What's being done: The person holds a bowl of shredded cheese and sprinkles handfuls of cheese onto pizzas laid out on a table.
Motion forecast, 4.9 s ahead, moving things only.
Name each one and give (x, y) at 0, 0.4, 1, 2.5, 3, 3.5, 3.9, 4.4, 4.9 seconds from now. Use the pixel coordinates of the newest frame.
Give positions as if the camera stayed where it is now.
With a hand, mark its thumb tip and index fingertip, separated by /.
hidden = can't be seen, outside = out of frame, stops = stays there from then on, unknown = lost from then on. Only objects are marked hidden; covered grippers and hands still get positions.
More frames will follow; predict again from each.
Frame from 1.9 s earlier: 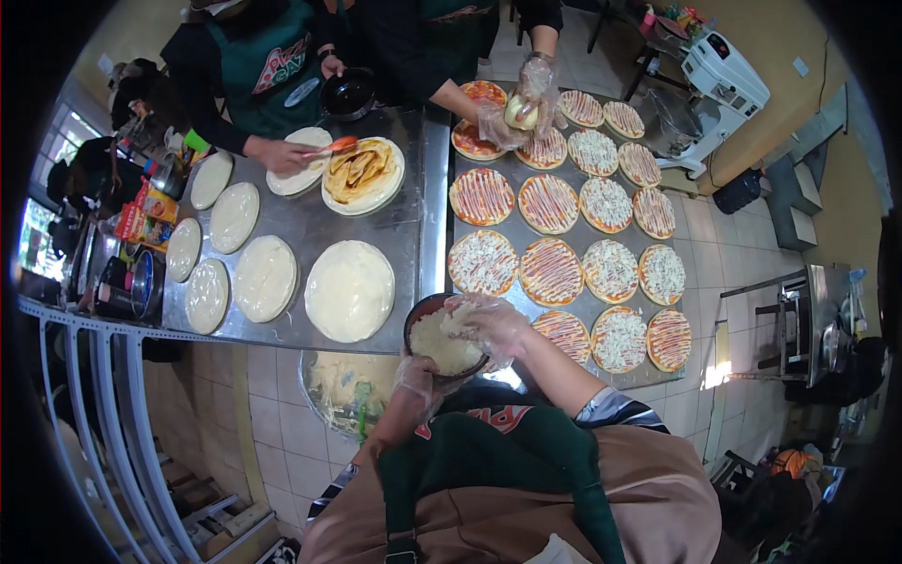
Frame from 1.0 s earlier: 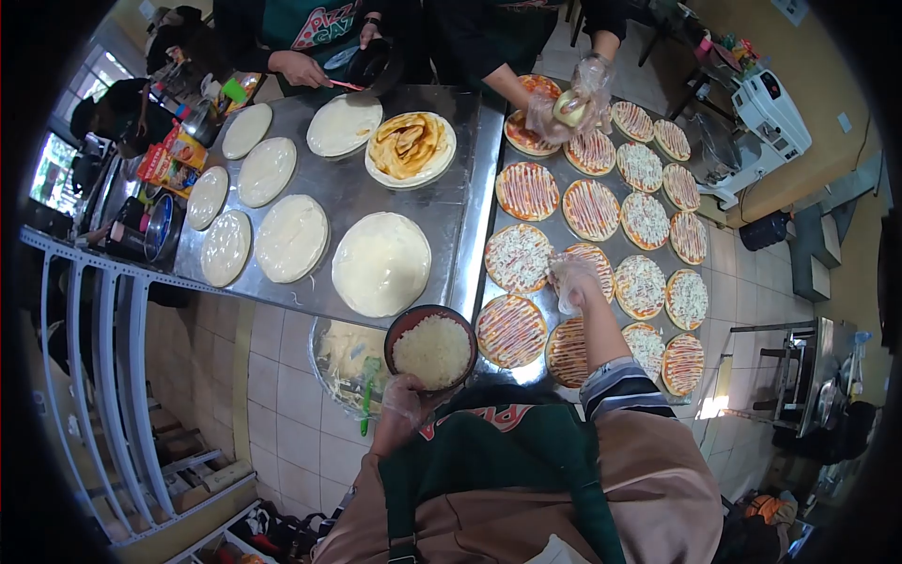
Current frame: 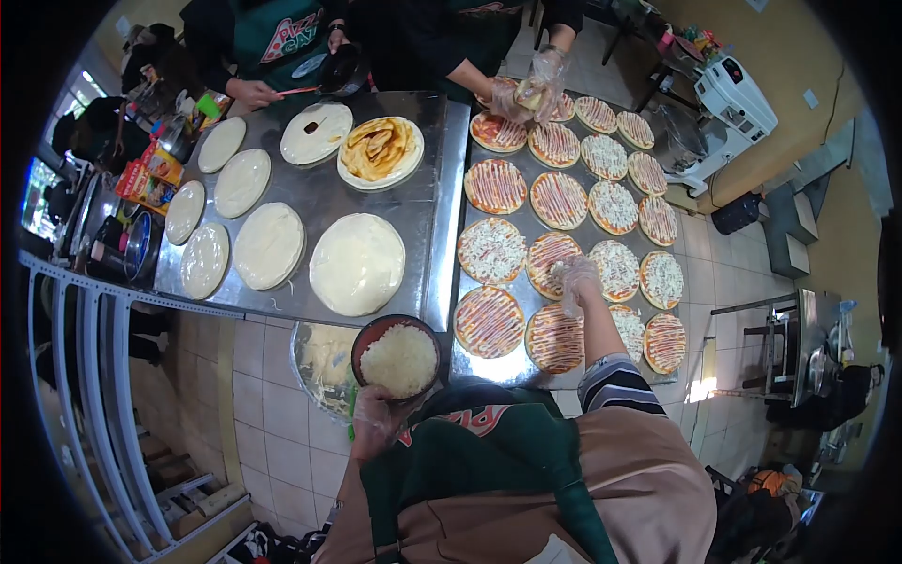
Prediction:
red-brown bowl of shredded cheese: (396, 358) (428, 354) (510, 318) (499, 344) (472, 374) (486, 367) (492, 362) (481, 359) (495, 343)
left hand: (388, 396)/(400, 367) (420, 394)/(427, 361) (505, 355)/(476, 322) (491, 382)/(490, 345) (469, 411)/(468, 381) (482, 406)/(483, 373) (486, 401)/(486, 371) (476, 401)/(472, 380) (491, 380)/(490, 362)
right hand: (554, 271)/(558, 264) (555, 253)/(565, 250) (564, 289)/(551, 274) (563, 254)/(560, 246) (554, 235)/(549, 234) (568, 239)/(565, 234) (581, 254)/(580, 249) (580, 266)/(580, 264) (510, 332)/(507, 315)

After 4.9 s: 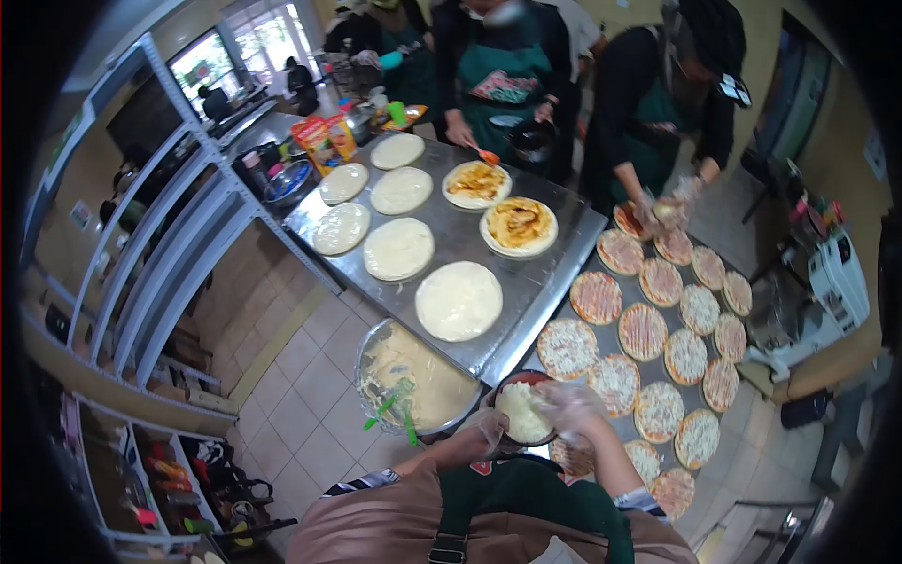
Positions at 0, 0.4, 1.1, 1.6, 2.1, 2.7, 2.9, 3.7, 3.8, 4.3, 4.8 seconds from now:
red-brown bowl of shredded cheese: (527, 409) (525, 404) (544, 404) (532, 409) (519, 408) (512, 407) (511, 409) (534, 411) (545, 415) (564, 433) (571, 445)
left hand: (507, 435)/(515, 421) (485, 445)/(499, 429) (522, 421)/(542, 411) (503, 420)/(518, 406) (494, 417)/(515, 408) (486, 417)/(508, 408) (485, 418)/(508, 409) (508, 433)/(517, 409) (515, 432)/(521, 409) (538, 453)/(553, 438) (545, 466)/(557, 453)
right hand: (544, 406)/(549, 394) (519, 436)/(523, 424) (535, 423)/(539, 409) (607, 409)/(606, 404) (618, 399)/(622, 397) (640, 401)/(637, 399) (630, 404)/(631, 404) (605, 400)/(600, 397) (573, 411)/(577, 400) (552, 452)/(565, 435) (571, 461)/(570, 450)

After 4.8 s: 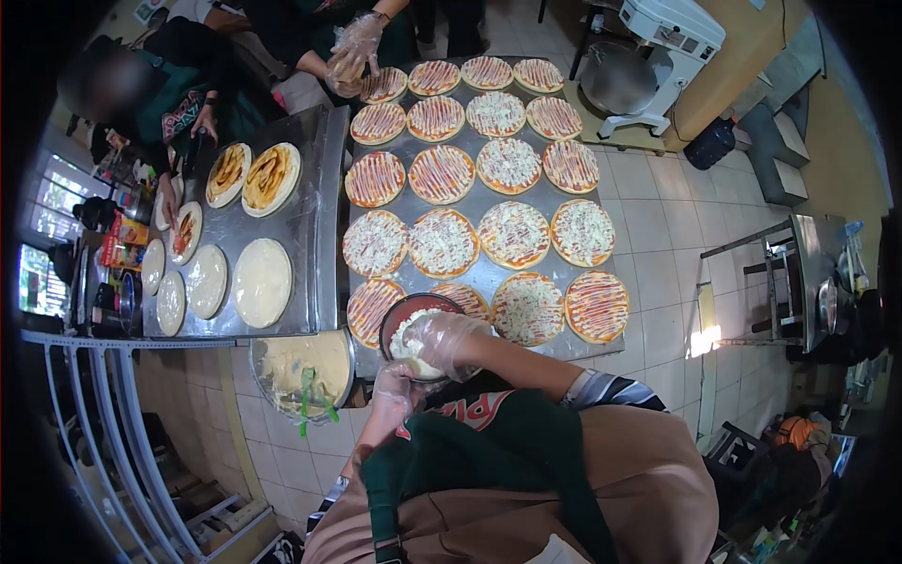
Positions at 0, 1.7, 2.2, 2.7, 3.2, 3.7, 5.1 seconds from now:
red-brown bowl of shredded cheese: (423, 334) hidden hidden hidden hidden hidden (369, 349)
right hand: (417, 356)/(415, 343) (473, 312)/(486, 304) (455, 292)/(459, 289) (438, 302)/(442, 294) (441, 297)/(443, 290) (473, 293)/(478, 288) (356, 362)/(364, 341)

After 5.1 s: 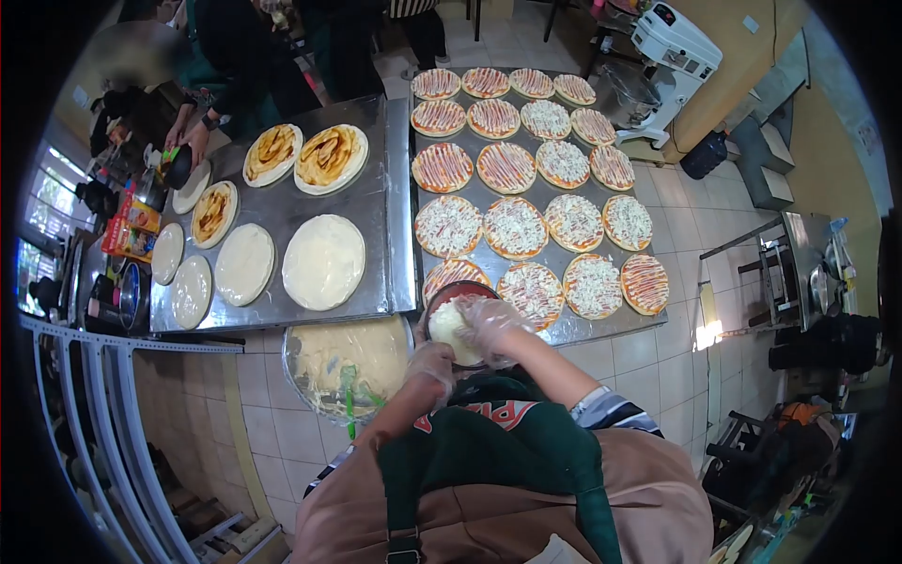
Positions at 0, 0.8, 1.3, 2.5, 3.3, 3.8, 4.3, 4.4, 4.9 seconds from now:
red-brown bowl of shredded cheese: (462, 323) (468, 328) hidden (440, 351) hidden hidden hidden (420, 367) (427, 361)
right hand: (458, 334)/(461, 314) (502, 314)/(497, 295) (542, 306)/(543, 303) (562, 314)/(562, 310) (528, 287)/(530, 282) (478, 315)/(474, 313) (500, 344)/(498, 335) (501, 345)/(498, 337) (453, 353)/(444, 348)

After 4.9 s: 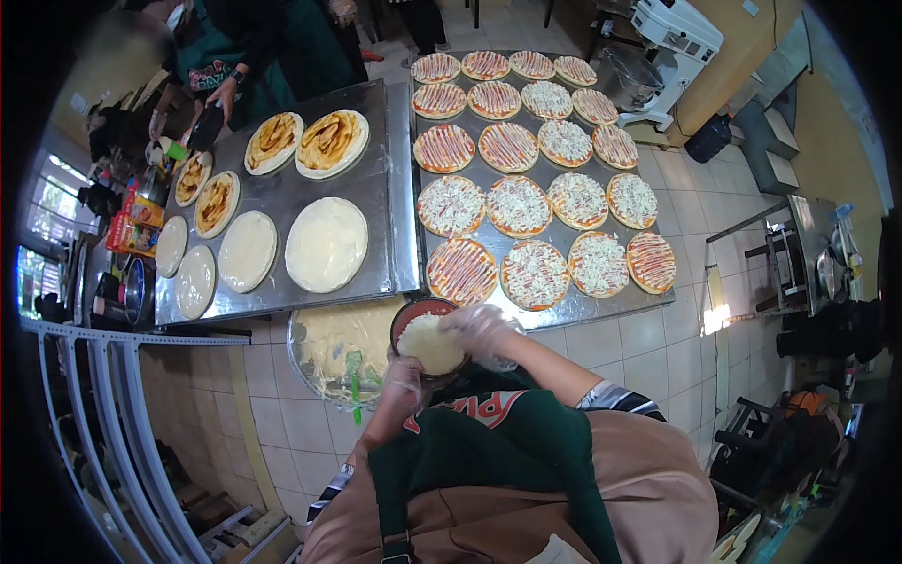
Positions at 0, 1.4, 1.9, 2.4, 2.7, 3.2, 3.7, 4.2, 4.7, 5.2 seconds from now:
red-brown bowl of shredded cheese: (430, 338) (449, 321) (426, 323) (480, 290) (500, 282) (486, 301) (447, 346) (425, 370) stops
left hand: (430, 360)/(434, 318) (438, 329)/(446, 300) (420, 353)/(429, 327) (459, 330)/(469, 312) (481, 315)/(489, 305) (473, 329)/(470, 320) (462, 387)/(444, 380) (445, 410)/(427, 404) (433, 412)/(425, 389) (429, 419)/(420, 397)
right hand: (457, 331)/(448, 326) (524, 294)/(519, 291) (537, 232)/(531, 232) (479, 322)/(470, 303) (521, 309)/(516, 294) (487, 327)/(484, 320) (462, 272)/(451, 270) (445, 272)/(440, 267) (460, 262)/(451, 258) (481, 248)/(479, 242)

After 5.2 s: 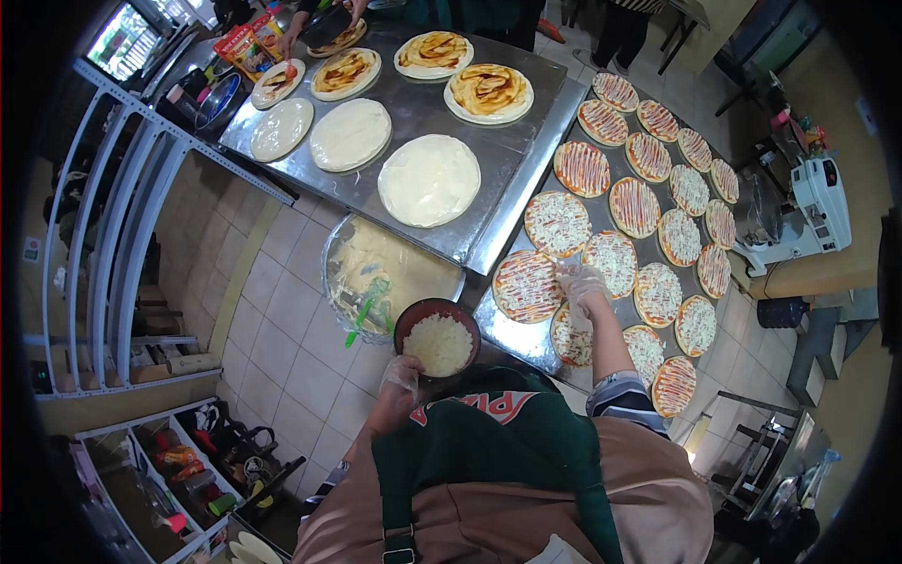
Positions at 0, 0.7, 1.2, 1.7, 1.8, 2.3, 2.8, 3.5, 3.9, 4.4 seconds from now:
red-brown bowl of shredded cheese: (437, 340) (433, 339) (482, 324) (513, 311) (516, 316) (503, 324) (437, 342) (422, 352) (422, 348) (432, 339)
left hand: (412, 385)/(417, 362) (430, 372)/(430, 350) (457, 347)/(454, 322) (478, 324)/(473, 289) (493, 318)/(486, 281) (469, 338)/(456, 303) (422, 372)/(425, 353) (409, 391)/(401, 366) (406, 377)/(405, 355) (413, 364)/(419, 341)
right hand: (560, 279)/(561, 272) (523, 256)/(527, 253) (471, 326)/(470, 302) (496, 345)/(512, 326) (494, 354)/(501, 337) (518, 316)/(508, 303) (526, 279)/(520, 269) (526, 250)/(532, 245) (562, 271)/(565, 268) (556, 298)/(562, 296)

